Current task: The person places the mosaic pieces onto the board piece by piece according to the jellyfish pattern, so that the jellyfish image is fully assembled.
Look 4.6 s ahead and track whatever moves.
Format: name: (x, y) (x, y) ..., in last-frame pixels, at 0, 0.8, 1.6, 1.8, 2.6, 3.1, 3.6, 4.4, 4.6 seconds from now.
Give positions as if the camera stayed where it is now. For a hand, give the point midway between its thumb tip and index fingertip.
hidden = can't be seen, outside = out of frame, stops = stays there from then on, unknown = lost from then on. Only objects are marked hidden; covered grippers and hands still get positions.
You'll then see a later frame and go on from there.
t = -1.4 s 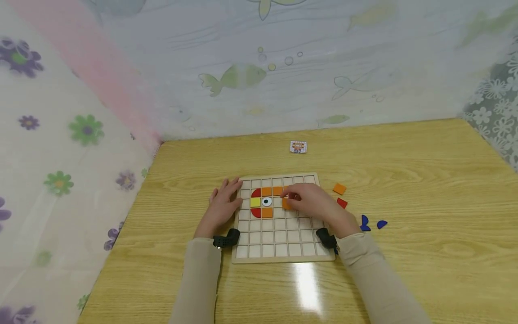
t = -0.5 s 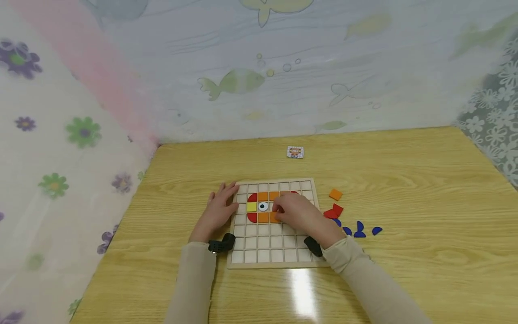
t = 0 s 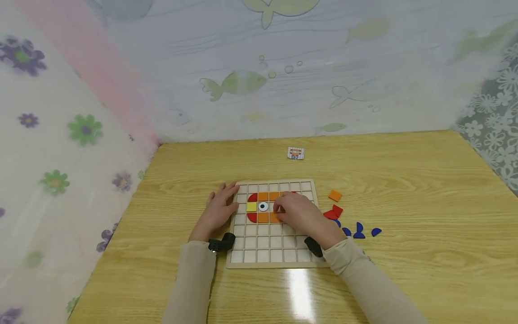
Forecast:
orange square tile: (335, 196) hidden (334, 196) (335, 196) (321, 194) (307, 200) (296, 207) (286, 215) (286, 217)
right hand: (273, 216) (307, 194) (330, 193) (331, 195) (315, 192) (301, 197) (290, 202) (283, 212) (284, 213)

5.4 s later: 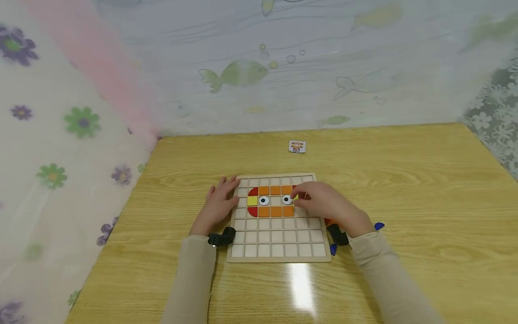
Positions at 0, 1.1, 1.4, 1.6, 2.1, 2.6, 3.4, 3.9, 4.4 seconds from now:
red quarter-circle tile: hidden (338, 204) (339, 204) (340, 197) (343, 196) (342, 191) (340, 187) (338, 190) (322, 196)
right hand: (290, 201) (336, 201) (335, 201) (336, 196) (337, 197) (336, 193) (337, 190) (334, 188) (319, 193)

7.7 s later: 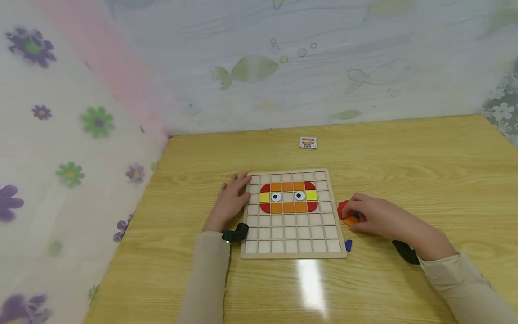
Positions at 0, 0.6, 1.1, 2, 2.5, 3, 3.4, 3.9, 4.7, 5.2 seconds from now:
orange square tile: (350, 221) (354, 223) (351, 223) (352, 224) (352, 224) (350, 219) (329, 215) (293, 213) (289, 217) (289, 219)
right hand: (345, 225) (348, 228) (345, 227) (344, 229) (344, 228) (339, 224) (317, 219) (284, 219) stops

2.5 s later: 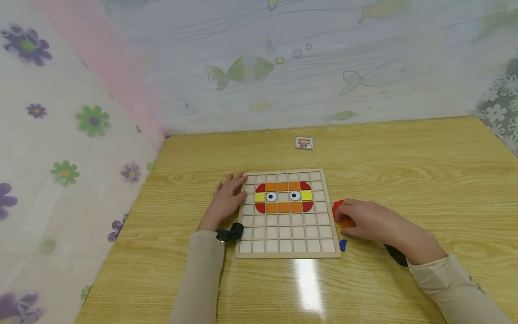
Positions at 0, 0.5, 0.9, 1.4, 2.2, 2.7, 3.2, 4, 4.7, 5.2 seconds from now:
orange square tile: (346, 223) (343, 219) (323, 215) (287, 213) (283, 217) stops
red quarter-circle tile: (339, 203) (339, 203) (339, 203) (339, 203) (339, 203) (339, 203) (339, 203) (339, 203) (333, 199) (317, 203)
right hand: (339, 228) (333, 224) (312, 219) (279, 218) (278, 221) (281, 220) (305, 206) (335, 203) (328, 201) (312, 201)

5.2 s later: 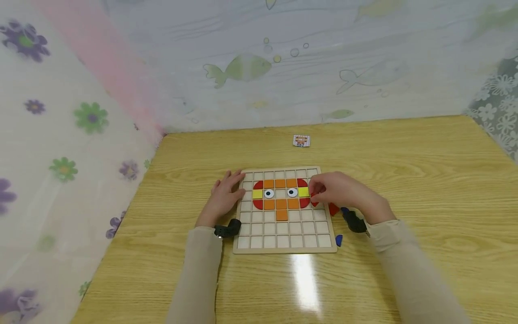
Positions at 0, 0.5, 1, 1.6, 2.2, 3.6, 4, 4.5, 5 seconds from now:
red quarter-circle tile: (314, 200) (287, 204) (272, 212) (269, 216) stops
red quarter-circle tile: (333, 209) (333, 209) (333, 209) (333, 209) hidden (333, 204) (335, 198) (333, 194) (334, 194)
right hand: (309, 198) (283, 204) (270, 210) (267, 215) (279, 205) (327, 204) (330, 198) stops

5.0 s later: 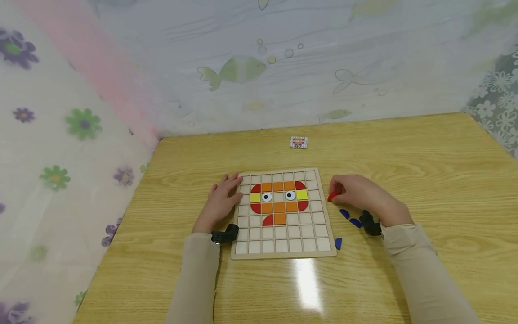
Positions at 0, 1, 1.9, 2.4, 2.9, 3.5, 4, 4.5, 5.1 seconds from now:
red quarter-circle tile: (332, 196) (314, 194) (295, 216) (292, 219) (293, 220) (295, 209) stops
wooden grid mosaic board: (281, 212) (281, 212) (281, 212) (281, 212) (281, 212) (281, 212) (282, 207) (286, 200) (286, 200)
right hand: (330, 197) (309, 195) (288, 211) (285, 215) (286, 211) (312, 195) (344, 196) (375, 217) (371, 211)

